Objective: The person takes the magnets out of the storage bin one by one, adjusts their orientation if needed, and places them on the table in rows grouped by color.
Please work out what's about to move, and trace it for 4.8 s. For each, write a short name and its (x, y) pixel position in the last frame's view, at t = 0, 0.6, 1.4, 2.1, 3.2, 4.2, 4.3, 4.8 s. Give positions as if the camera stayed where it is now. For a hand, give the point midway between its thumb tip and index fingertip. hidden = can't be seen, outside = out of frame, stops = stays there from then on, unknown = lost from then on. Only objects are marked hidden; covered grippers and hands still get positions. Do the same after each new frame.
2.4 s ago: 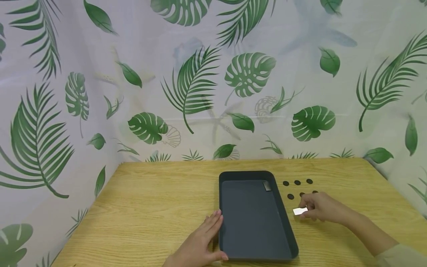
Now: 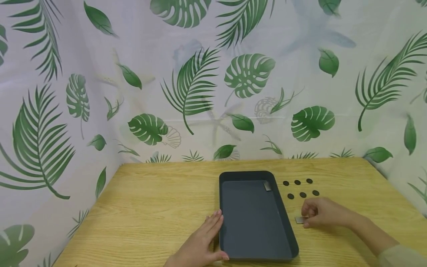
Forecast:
rectangular silver magnet: (268, 186) (268, 186) (267, 187) hidden (256, 187) (249, 192) stops
right hand: (302, 213) (295, 203) (268, 181) (265, 172) (260, 183) (255, 191) stops

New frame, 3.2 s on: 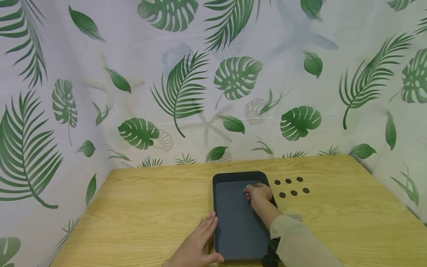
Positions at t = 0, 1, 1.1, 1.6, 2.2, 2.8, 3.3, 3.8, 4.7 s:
rectangular silver magnet: (249, 187) (242, 193) (241, 193) (240, 192) (242, 190) (240, 195) (234, 186) (236, 187) (266, 201)
right hand: (252, 183) (248, 191) (247, 191) (247, 191) (247, 185) (246, 191) (242, 184) (244, 185) (272, 199)

